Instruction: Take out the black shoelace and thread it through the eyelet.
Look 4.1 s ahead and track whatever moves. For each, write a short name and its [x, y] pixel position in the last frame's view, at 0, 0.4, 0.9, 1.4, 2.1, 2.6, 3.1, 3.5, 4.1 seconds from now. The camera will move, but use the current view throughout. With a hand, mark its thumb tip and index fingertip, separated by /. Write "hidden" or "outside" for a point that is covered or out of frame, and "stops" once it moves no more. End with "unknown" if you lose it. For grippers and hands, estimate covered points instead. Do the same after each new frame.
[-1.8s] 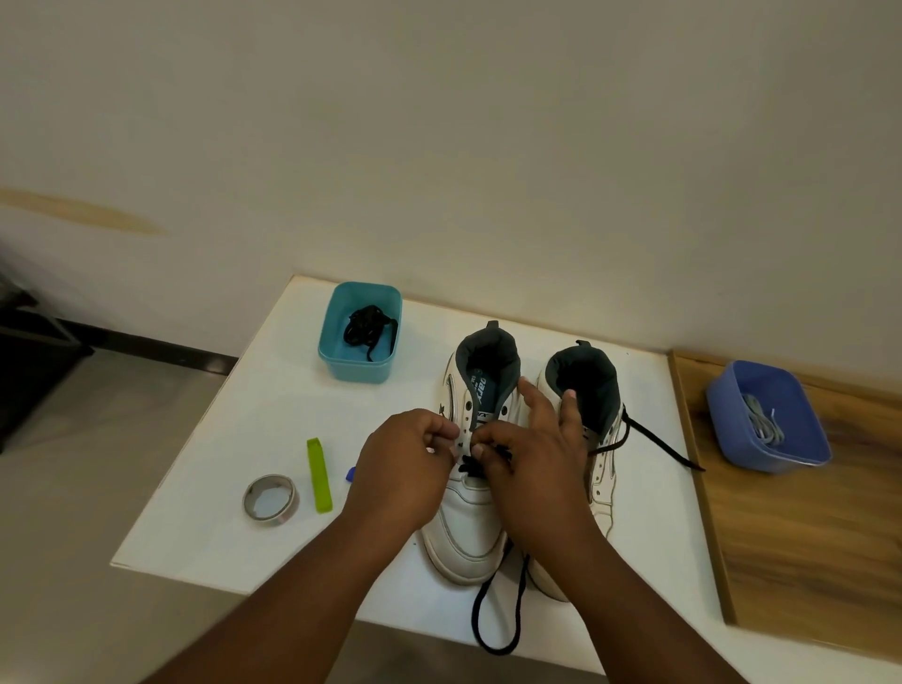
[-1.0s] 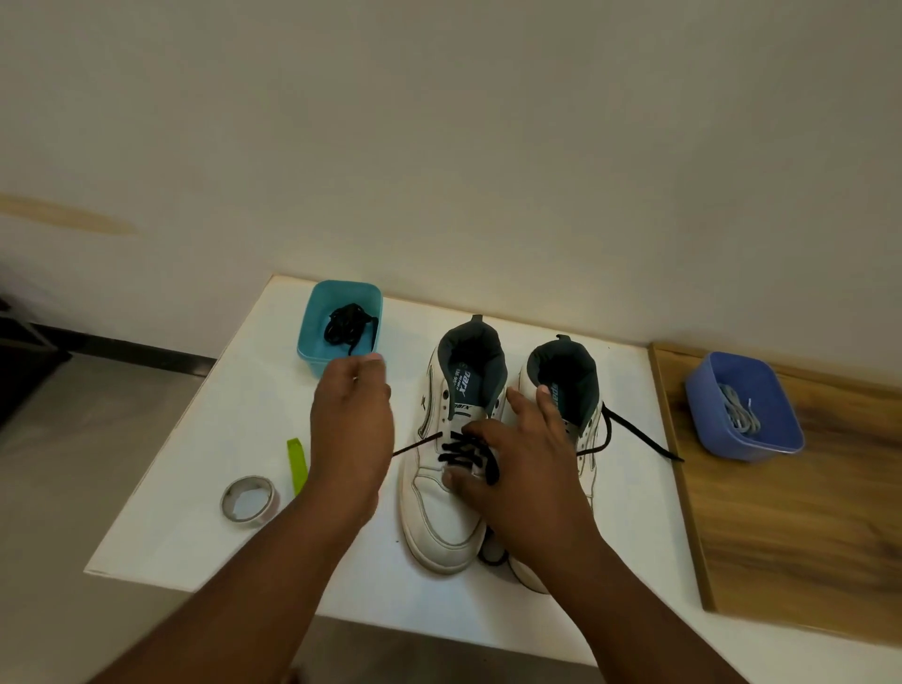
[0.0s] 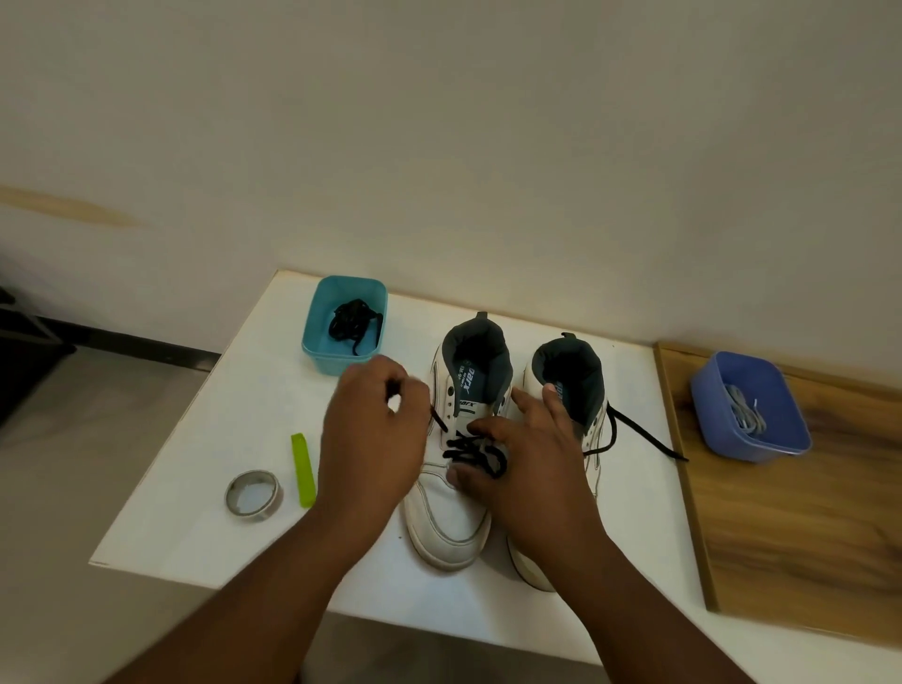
black shoelace: [469, 451] [475, 452] [465, 445] [463, 447] [470, 448] [465, 455] [495, 438] [468, 451] [475, 448]
left hand: [410, 376]/[413, 390] [461, 423]/[437, 424] [389, 374]/[398, 390] [444, 415]/[435, 433] [397, 355]/[369, 327] [427, 343]/[460, 397] [484, 415]/[469, 460] [527, 443]/[509, 448] [539, 564]/[503, 558]
right hand: [448, 465]/[468, 414] [449, 469]/[471, 414] [462, 446]/[468, 420] [480, 433]/[471, 422] [549, 444]/[545, 432] [487, 448]/[466, 440] [464, 495]/[453, 515] [535, 382]/[489, 411] [559, 378]/[535, 372]

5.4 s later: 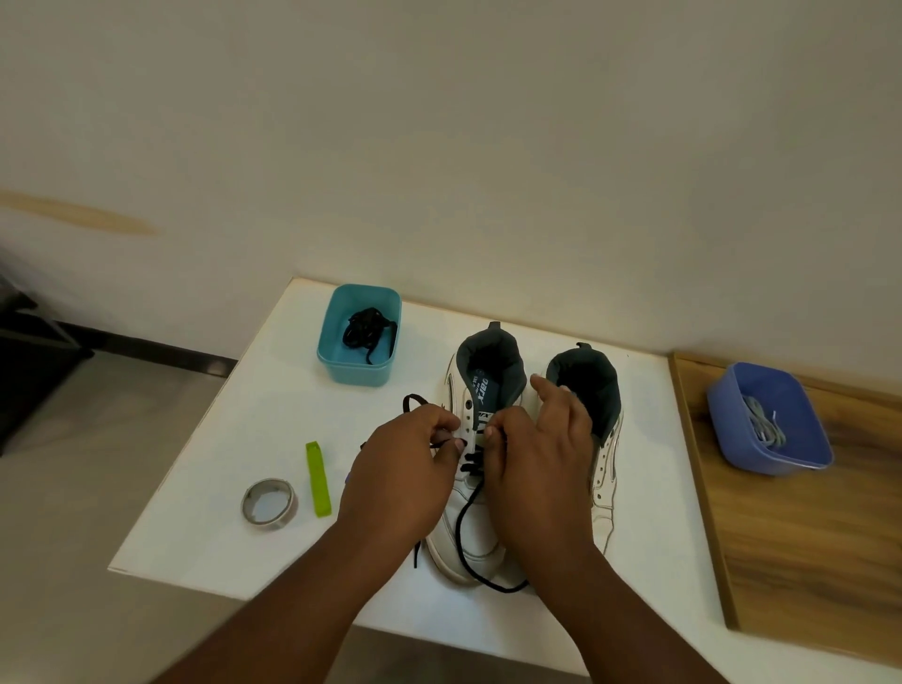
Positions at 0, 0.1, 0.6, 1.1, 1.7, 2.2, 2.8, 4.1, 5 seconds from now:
black shoelace: [472, 464] [471, 463] [472, 464] [471, 463] [470, 464] [478, 451] [483, 457] [479, 458] [482, 448]
left hand: [457, 435]/[458, 416] [454, 437]/[458, 418] [450, 428]/[462, 418] [450, 430]/[465, 423] [456, 430]/[466, 422] [412, 382]/[423, 389] [436, 402]/[439, 405] [363, 361]/[375, 377] [412, 389]/[405, 361]
right hand: [500, 426]/[499, 432] [498, 425]/[495, 433] [488, 427]/[478, 431] [490, 426]/[481, 426] [484, 432]/[475, 431] [460, 452]/[475, 415] [463, 455]/[478, 417] [500, 424]/[492, 438] [467, 449]/[482, 419]

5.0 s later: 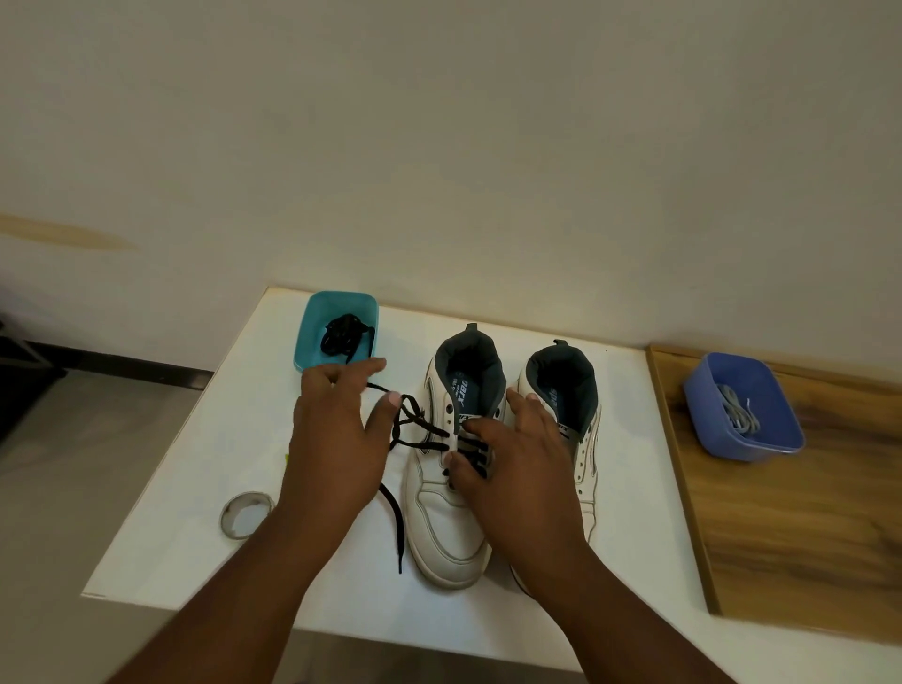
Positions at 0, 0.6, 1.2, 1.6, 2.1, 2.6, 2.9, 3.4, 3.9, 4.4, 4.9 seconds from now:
black shoelace: [462, 448] [461, 451] [455, 454] [463, 455] [451, 461] [444, 454] [460, 459] [479, 461] [480, 462] [478, 463] [477, 446]
left hand: [390, 393]/[382, 365] [433, 446]/[420, 431] [432, 374]/[464, 364] [410, 411]/[387, 457] [465, 412]/[477, 418] [419, 380]/[439, 383] [457, 406]/[463, 404] [472, 420]/[477, 415] [473, 428]/[480, 424] [478, 427]/[480, 423] [492, 447]/[483, 408]
right hand: [448, 450]/[462, 419] [448, 450]/[458, 421] [397, 471]/[446, 385] [629, 383]/[551, 387] [455, 432]/[437, 468] [459, 432]/[466, 448] [474, 424]/[490, 441] [498, 435]/[490, 451] [501, 434]/[488, 445] [489, 443]/[487, 442] [547, 411]/[536, 419]

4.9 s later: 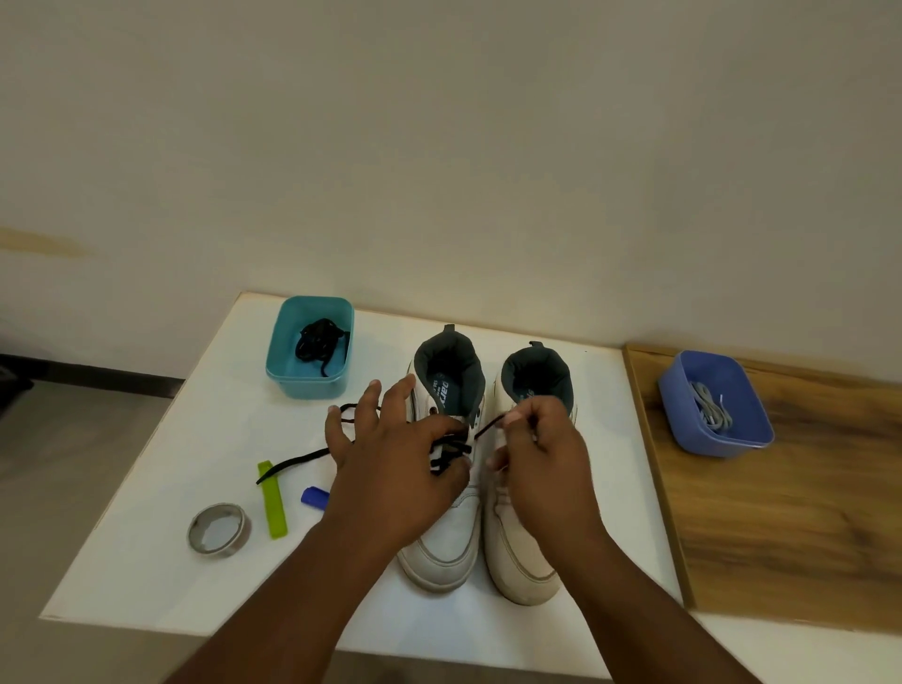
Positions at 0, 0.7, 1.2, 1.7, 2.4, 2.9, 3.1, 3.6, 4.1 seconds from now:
black shoelace: [452, 450] [449, 452] [448, 454] [448, 451] [422, 450] [448, 450] [448, 452] stops
left hand: [468, 450]/[459, 411] [472, 468]/[444, 401] [471, 468]/[444, 403] [470, 463]/[425, 366] [394, 378]/[416, 350] [333, 418]/[356, 393] [341, 433]/[356, 414] [440, 415]/[470, 419] [424, 408]/[431, 405]
right hand: [522, 413]/[512, 421] [552, 396]/[543, 398] [507, 416]/[495, 416] [576, 395]/[571, 371] [405, 474]/[415, 415] [502, 406]/[496, 412] [498, 411]/[482, 392] [464, 438]/[464, 441] [456, 422]/[473, 420]

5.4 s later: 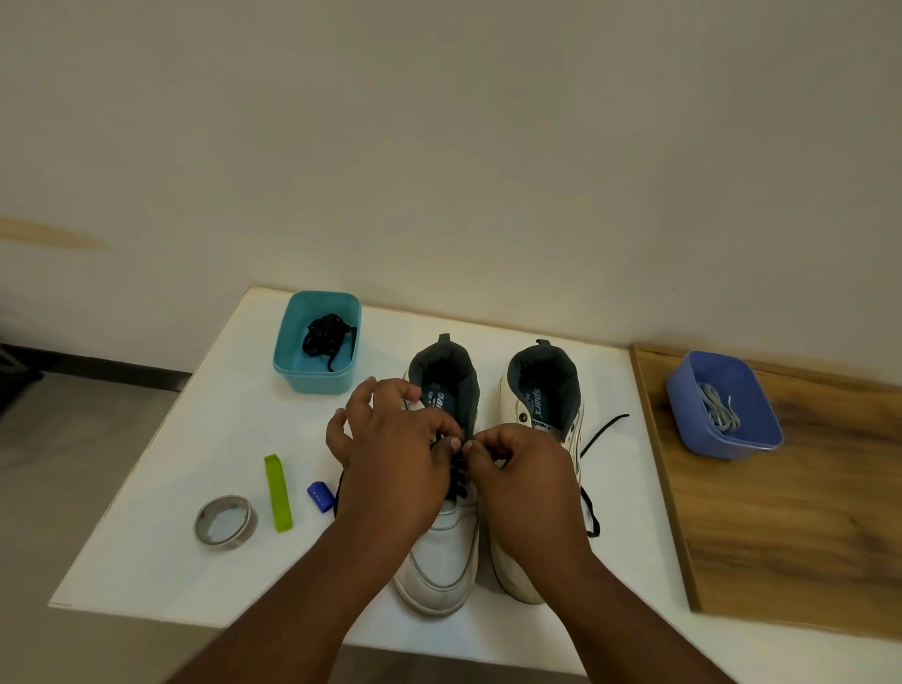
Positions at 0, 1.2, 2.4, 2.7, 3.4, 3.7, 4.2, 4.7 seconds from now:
black shoelace: [459, 472] [454, 456] [453, 454] [459, 465] [444, 476] [463, 490] [470, 454] [454, 479]
left hand: [452, 430]/[455, 427] [476, 463]/[456, 420] [477, 457]/[451, 415] [435, 427]/[455, 387] [411, 367]/[447, 380] [478, 411]/[477, 440] [515, 504]/[511, 537] [437, 456]/[438, 480]
right hand: [474, 441]/[463, 450] [604, 390]/[596, 382] [484, 450]/[502, 407] [514, 470]/[509, 455] [471, 453]/[449, 464] [486, 400]/[479, 431] [507, 397]/[488, 392] [462, 419]/[451, 411]

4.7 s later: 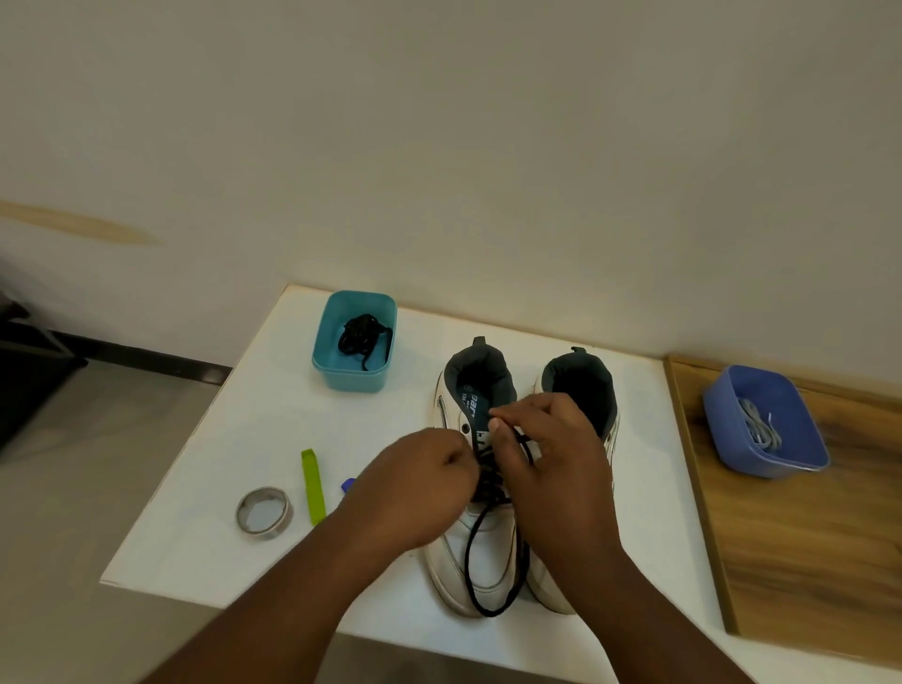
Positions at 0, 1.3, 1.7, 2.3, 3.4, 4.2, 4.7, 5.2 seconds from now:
black shoelace: [489, 482] [472, 480] [478, 460] [479, 456] [470, 465] [471, 473] [484, 470] [467, 475]
left hand: [472, 459]/[472, 482] [442, 424]/[448, 430] [438, 376]/[437, 385] [287, 351]/[304, 362] [432, 367]/[409, 351] [448, 375]/[468, 409] [457, 411]/[471, 406] [448, 419]/[455, 402]
right hand: [498, 423]/[488, 415] [478, 446]/[472, 422] [453, 471]/[479, 421] [449, 479]/[480, 420] [550, 453]/[545, 439] [517, 437]/[483, 402] [520, 401]/[506, 379] [490, 427]/[487, 434]

